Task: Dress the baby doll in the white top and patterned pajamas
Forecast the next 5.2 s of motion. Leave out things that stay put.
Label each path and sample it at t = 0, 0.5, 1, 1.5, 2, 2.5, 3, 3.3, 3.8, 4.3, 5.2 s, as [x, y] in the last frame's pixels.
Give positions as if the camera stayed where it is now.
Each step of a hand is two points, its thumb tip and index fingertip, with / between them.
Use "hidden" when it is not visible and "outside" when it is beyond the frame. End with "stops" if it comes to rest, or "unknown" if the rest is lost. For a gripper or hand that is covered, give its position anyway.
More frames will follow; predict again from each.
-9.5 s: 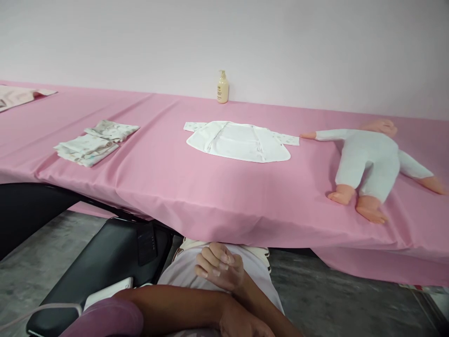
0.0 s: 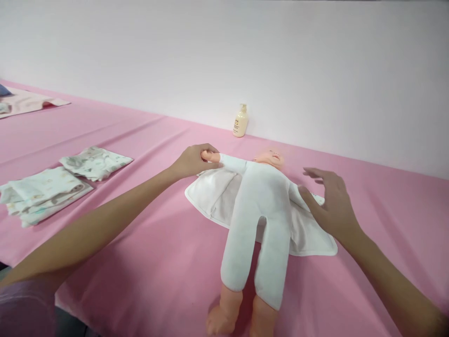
baby doll: [264, 195] [267, 200] [274, 199] [283, 201] [280, 201] [276, 201] [279, 202] [279, 197] [273, 194] [259, 189] [247, 189]
white baby top: [223, 197] [224, 197] [234, 203] [236, 202] [232, 199] [231, 198] [231, 197] [231, 197] [228, 195] [218, 188] [212, 182]
left hand: [222, 167]/[217, 157] [228, 172]/[225, 162] [233, 184]/[225, 177] [226, 174]/[222, 174] [220, 167]/[217, 168] [222, 167]/[218, 166] [224, 167]/[220, 167] [229, 169]/[223, 166] [235, 162]/[233, 163] [238, 158]/[235, 160] [209, 171]/[206, 164]
right hand: [295, 187]/[298, 171] [235, 158]/[233, 148] [234, 163]/[227, 153] [233, 174]/[244, 175] [231, 173]/[241, 175] [236, 176]/[239, 173] [249, 171]/[247, 161] [318, 198]/[316, 177] [304, 197]/[302, 186] [293, 188]/[292, 180] [283, 203]/[283, 183]

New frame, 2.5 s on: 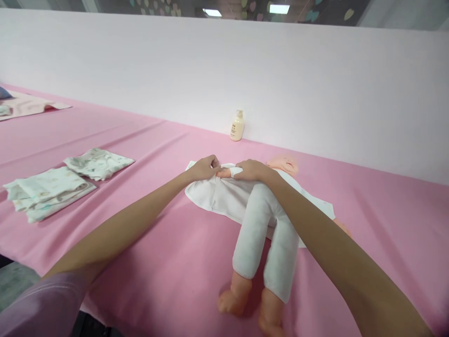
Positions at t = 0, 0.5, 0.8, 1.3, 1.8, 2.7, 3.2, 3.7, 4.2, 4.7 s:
baby doll: [271, 199] [273, 199] [273, 195] [267, 193] [255, 188] [243, 189] stops
white baby top: [229, 197] [228, 196] [228, 197] [226, 194] [216, 188] [210, 182] [210, 181] [207, 182] [206, 191] [207, 187]
left hand: [220, 167]/[217, 166] [222, 167]/[218, 168] [226, 169]/[221, 166] [232, 163]/[231, 164] [235, 160]/[232, 161] [208, 172]/[205, 164] [202, 173]/[197, 174] [198, 170]/[196, 167] [235, 163]/[239, 165] [236, 158]/[236, 167]
right hand: [233, 176]/[236, 174] [245, 171]/[243, 162] [308, 196]/[307, 177] [296, 196]/[294, 185] [286, 187]/[285, 180] [277, 201]/[277, 182] [279, 204]/[281, 187] stops

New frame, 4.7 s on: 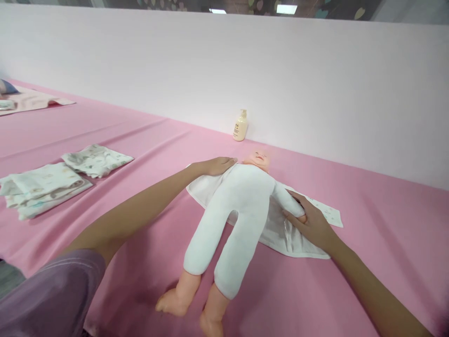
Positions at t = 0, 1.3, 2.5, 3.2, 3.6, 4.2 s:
baby doll: [245, 192] [253, 202] [244, 187] [248, 189] [247, 188] [246, 184]
white baby top: [206, 188] [284, 223] [286, 224] [286, 230] [286, 230] [288, 226]
left hand: [237, 159]/[237, 168] [254, 178]/[261, 169] [292, 188]/[303, 184] [301, 207]/[289, 196] [296, 204]/[291, 198] [279, 190]/[282, 182]
right hand: [284, 209]/[285, 191] [307, 199]/[310, 184] [303, 199]/[310, 206] [314, 201]/[318, 209] [312, 205]/[318, 211] [298, 201]/[308, 207]

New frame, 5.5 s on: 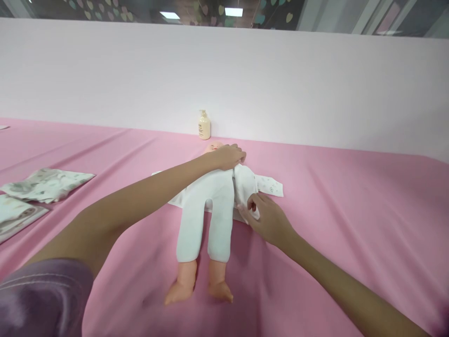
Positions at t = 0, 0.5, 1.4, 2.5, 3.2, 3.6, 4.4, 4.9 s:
white baby top: [244, 185] [246, 191] [249, 194] [245, 190] [248, 188] [249, 191] [246, 194] [245, 189]
left hand: [237, 158]/[241, 162] [246, 165]/[243, 164] [250, 168]/[247, 167] unknown
right hand: [242, 205]/[252, 210] [258, 203]/[271, 209] [265, 184]/[268, 181] [258, 195]/[272, 201] [255, 214]/[264, 220] [255, 214]/[265, 217] [252, 236]/[242, 221] [246, 224]/[235, 224]

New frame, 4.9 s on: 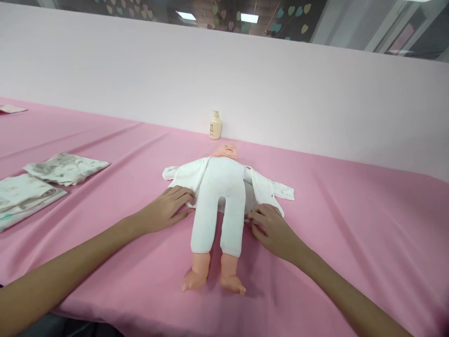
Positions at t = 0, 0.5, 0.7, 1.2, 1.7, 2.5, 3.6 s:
left hand: [191, 210]/[195, 207] [203, 211]/[209, 215] [202, 212]/[210, 215] [184, 175]/[184, 171] [191, 172]/[190, 168] [178, 166]/[170, 169] [185, 169]/[186, 163]
right hand: [256, 224]/[245, 223] [248, 221]/[242, 221] [250, 218]/[248, 223] [275, 186]/[275, 181] [262, 184]/[267, 182] [284, 188]/[297, 194] [288, 193]/[285, 184]

